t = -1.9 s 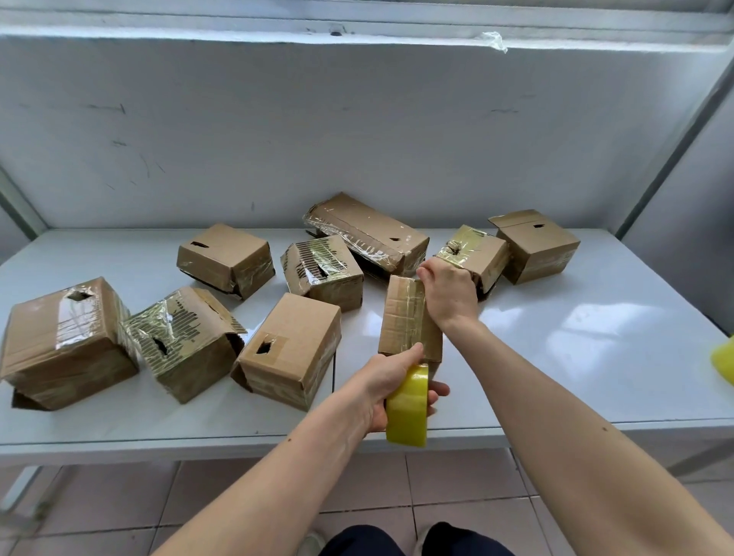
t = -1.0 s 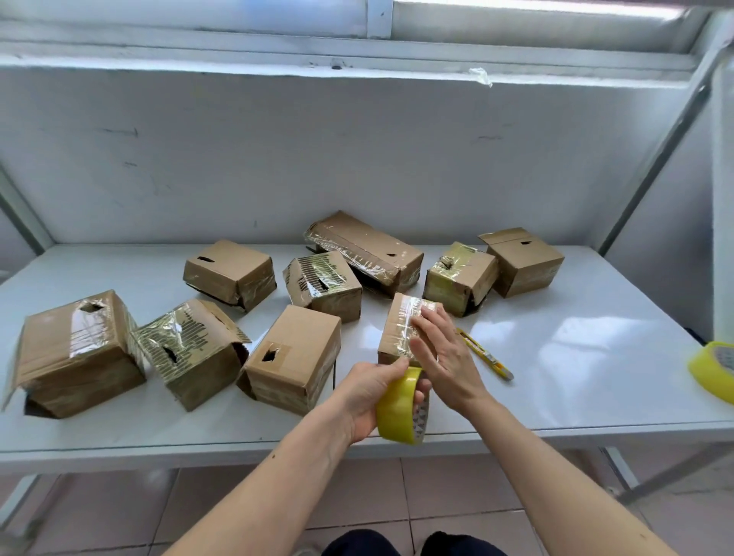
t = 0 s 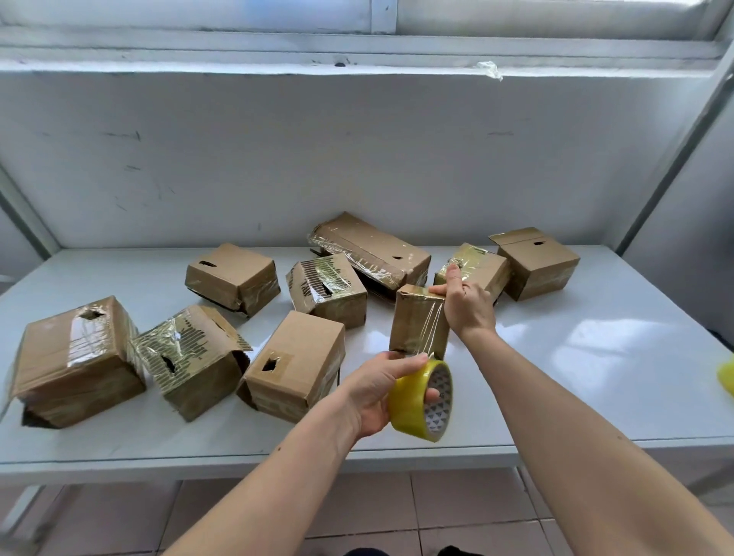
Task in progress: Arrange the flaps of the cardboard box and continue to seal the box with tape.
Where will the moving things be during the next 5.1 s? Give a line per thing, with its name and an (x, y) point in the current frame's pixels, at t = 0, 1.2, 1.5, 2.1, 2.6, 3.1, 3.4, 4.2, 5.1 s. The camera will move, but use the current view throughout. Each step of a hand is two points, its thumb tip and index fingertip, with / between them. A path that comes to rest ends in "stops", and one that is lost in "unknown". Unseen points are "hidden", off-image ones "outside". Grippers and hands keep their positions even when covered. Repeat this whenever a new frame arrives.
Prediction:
yellow tape roll: (422, 400) (405, 423) (402, 423) (418, 389) (417, 379) (413, 384) (416, 384) (412, 378) (392, 398)
small taped cardboard box: (420, 323) (412, 337) (410, 337) (420, 316) (435, 320) (435, 320) (435, 320) (435, 320) (429, 316)
yellow utility knife: hidden hidden hidden hidden (483, 351) (477, 337) (463, 353) (486, 318) (441, 304)
left hand: (435, 359)/(429, 360) (437, 381)/(423, 377) (429, 384)/(416, 365) (442, 378)/(426, 344) (436, 364)/(426, 338) (434, 372)/(426, 344) (437, 370)/(431, 344) (433, 363)/(419, 330) (402, 378)/(407, 359)
right hand: (455, 264)/(428, 288) (411, 276)/(433, 314) (403, 275)/(428, 294) (413, 262)/(413, 279) (496, 366)/(497, 361) (491, 340)/(491, 346) (478, 355)/(489, 372) (483, 322)/(503, 339) (426, 316)/(437, 291)

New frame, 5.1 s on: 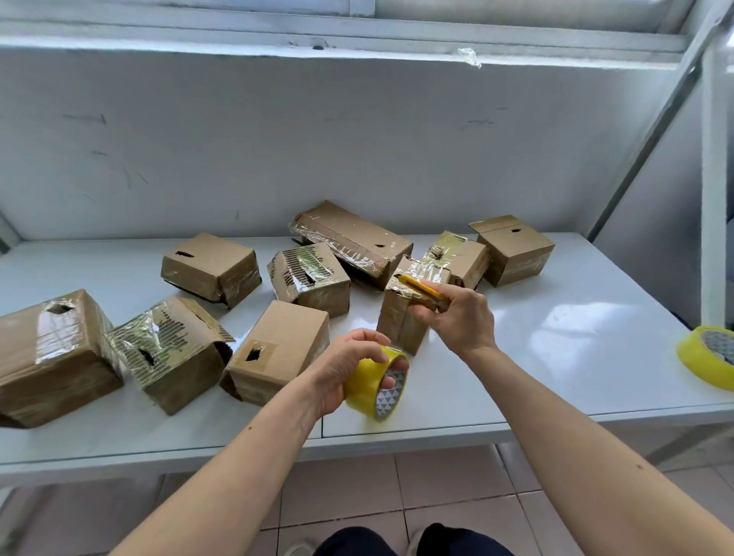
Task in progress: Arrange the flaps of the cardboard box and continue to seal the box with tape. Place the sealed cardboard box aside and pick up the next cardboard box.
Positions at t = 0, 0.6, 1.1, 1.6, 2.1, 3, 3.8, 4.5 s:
yellow tape roll: (377, 383) (380, 371) (385, 372) (379, 383) (363, 379) (468, 333) (509, 306) (427, 271)
small taped cardboard box: (412, 302) (414, 299) (413, 300) (413, 300) (418, 306) (529, 349) (598, 279) (606, 285)
yellow utility knife: (423, 289) (421, 288) (479, 333) (452, 321) (421, 302) (594, 337) (621, 261) (494, 254)
left hand: (386, 364)/(391, 345) (394, 353)/(395, 334) (402, 360)/(398, 336) (400, 372)/(388, 344) (382, 366)/(371, 339) (496, 336)/(476, 302) (535, 298)/(515, 278) (445, 262)/(418, 246)
right hand: (409, 303)/(419, 278) (400, 309)/(420, 278) (493, 347)/(490, 351) (425, 335)/(448, 335) (418, 309)/(431, 278) (538, 381)/(556, 319) (580, 271)/(629, 266) (474, 252)/(478, 282)

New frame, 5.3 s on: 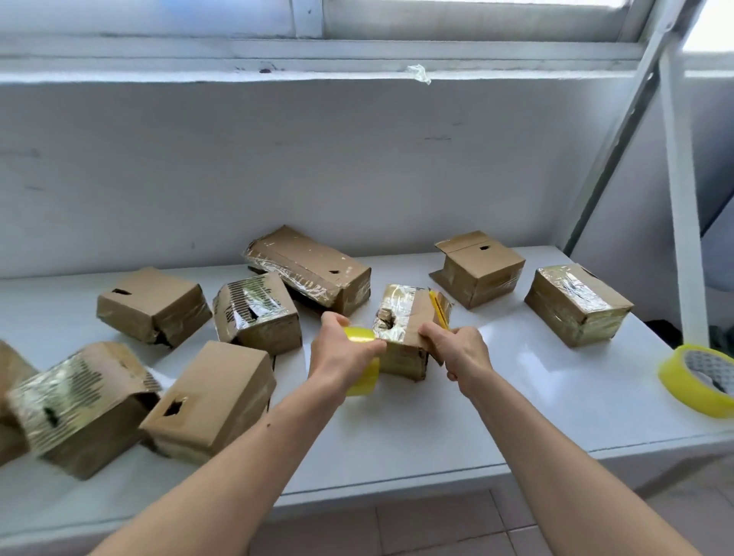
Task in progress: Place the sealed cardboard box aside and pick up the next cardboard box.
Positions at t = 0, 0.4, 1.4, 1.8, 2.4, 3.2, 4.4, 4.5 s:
yellow tape roll: (361, 361) (318, 435) (317, 397) (308, 402) (309, 396) (312, 382) (306, 384) (306, 384)
small cardboard box with yellowish tape and torn hole: (409, 330) (394, 378) (394, 378) (394, 378) (394, 378) (388, 379) stops
yellow utility knife: (439, 311) (437, 354) (449, 414) (449, 414) (449, 414) hidden hidden hidden
left hand: (386, 340)/(350, 321) (351, 411)/(309, 383) (330, 380)/(327, 364) (320, 382)/(307, 353) (317, 375)/(313, 358) (306, 347)/(300, 339) (385, 409)/(363, 359) (384, 409)/(363, 359)
right hand: (423, 330)/(440, 348) (451, 351)/(463, 379) (317, 351)/(321, 341) (308, 359)/(320, 361) (317, 348)/(319, 354) (390, 341)/(408, 311) (373, 339)/(388, 313) (380, 337)/(390, 313)

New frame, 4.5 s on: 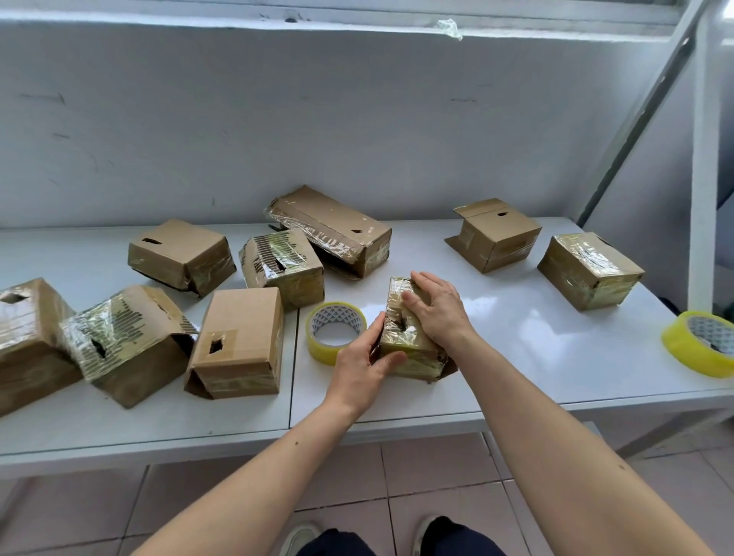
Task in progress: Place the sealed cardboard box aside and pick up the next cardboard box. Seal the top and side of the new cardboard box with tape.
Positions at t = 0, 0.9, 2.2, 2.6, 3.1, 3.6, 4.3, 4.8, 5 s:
yellow tape roll: (336, 331) (336, 331) (326, 323) (343, 308) (358, 301) (358, 309) (348, 370) (423, 418) (426, 420)
left hand: (409, 353)/(387, 310) (394, 309)/(383, 292) (340, 341)/(344, 327) (355, 322)/(352, 304) (370, 335)/(370, 313) (368, 338)/(368, 304) (369, 327)/(366, 313) (433, 404)/(423, 363) (433, 386)/(433, 380)
right hand: (404, 291)/(412, 270) (416, 307)/(423, 295) (425, 293)/(440, 284) (359, 300)/(366, 265) (354, 279)/(358, 257) (365, 277)/(362, 276) (392, 291)/(394, 270) (425, 273)/(424, 269) (415, 261)/(412, 259)

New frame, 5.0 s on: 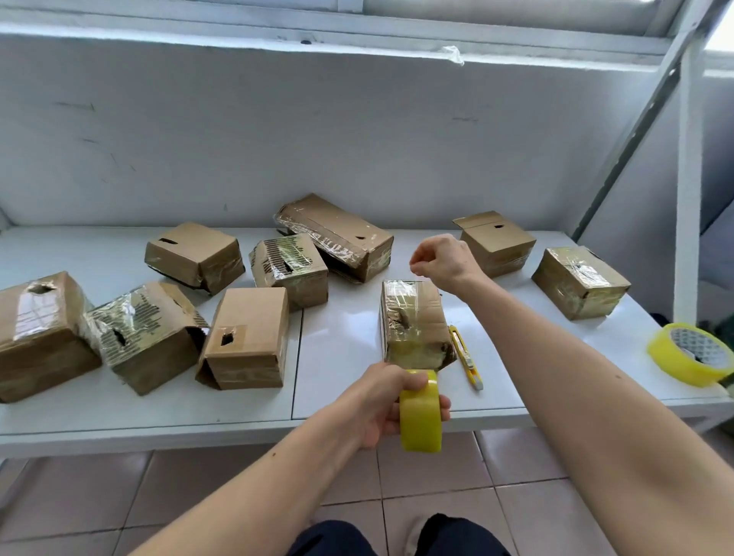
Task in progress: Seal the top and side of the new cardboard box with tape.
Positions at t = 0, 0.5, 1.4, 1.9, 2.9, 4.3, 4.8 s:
yellow tape roll: (420, 410) (418, 392) (410, 380) (406, 373) (382, 394) stops
small cardboard box with yellowish tape and torn hole: (415, 324) (415, 324) (417, 318) (420, 316) (417, 307) stops
yellow utility knife: (466, 358) (466, 358) (466, 358) hidden hidden (427, 358) (441, 373)
left hand: (427, 381)/(428, 376) (419, 357)/(425, 368) (413, 342)/(420, 357) (420, 356)/(426, 353) (406, 343)/(401, 361) (418, 363)/(399, 354) (419, 367)/(399, 357)
right hand: (414, 267)/(411, 265) (397, 270)/(396, 268) (390, 268)/(396, 279) (397, 289)/(408, 265) (400, 282)/(400, 264) (447, 354)/(450, 362) (451, 340)/(456, 339)

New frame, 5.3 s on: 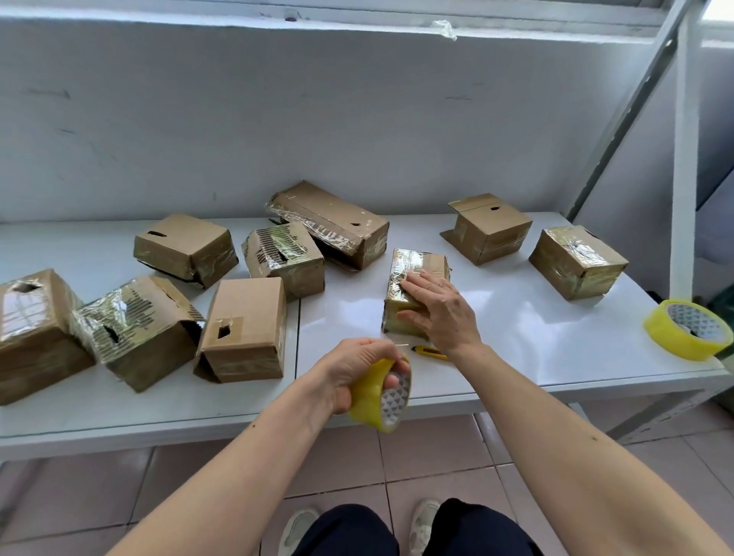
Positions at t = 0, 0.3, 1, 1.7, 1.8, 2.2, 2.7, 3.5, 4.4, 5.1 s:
yellow tape roll: (381, 392) (354, 334) (353, 318) (355, 318) (355, 319) (372, 322) (404, 352) stops
left hand: (404, 360)/(402, 359) (374, 301)/(353, 297) (395, 302)/(361, 285) (396, 300)/(362, 285) (388, 295)/(361, 284) (390, 290)/(382, 280) (424, 331)/(410, 306) (417, 305)/(429, 328) (412, 306)/(426, 330) (421, 308)/(428, 321)
right hand: (401, 315)/(405, 281) (401, 308)/(402, 276) (398, 244)/(398, 241) (406, 278)/(409, 279) (406, 281)/(409, 280) (371, 248)/(383, 282) (413, 239)/(428, 255) (394, 231)/(408, 236) (394, 249)/(398, 255) (426, 289)/(415, 267)

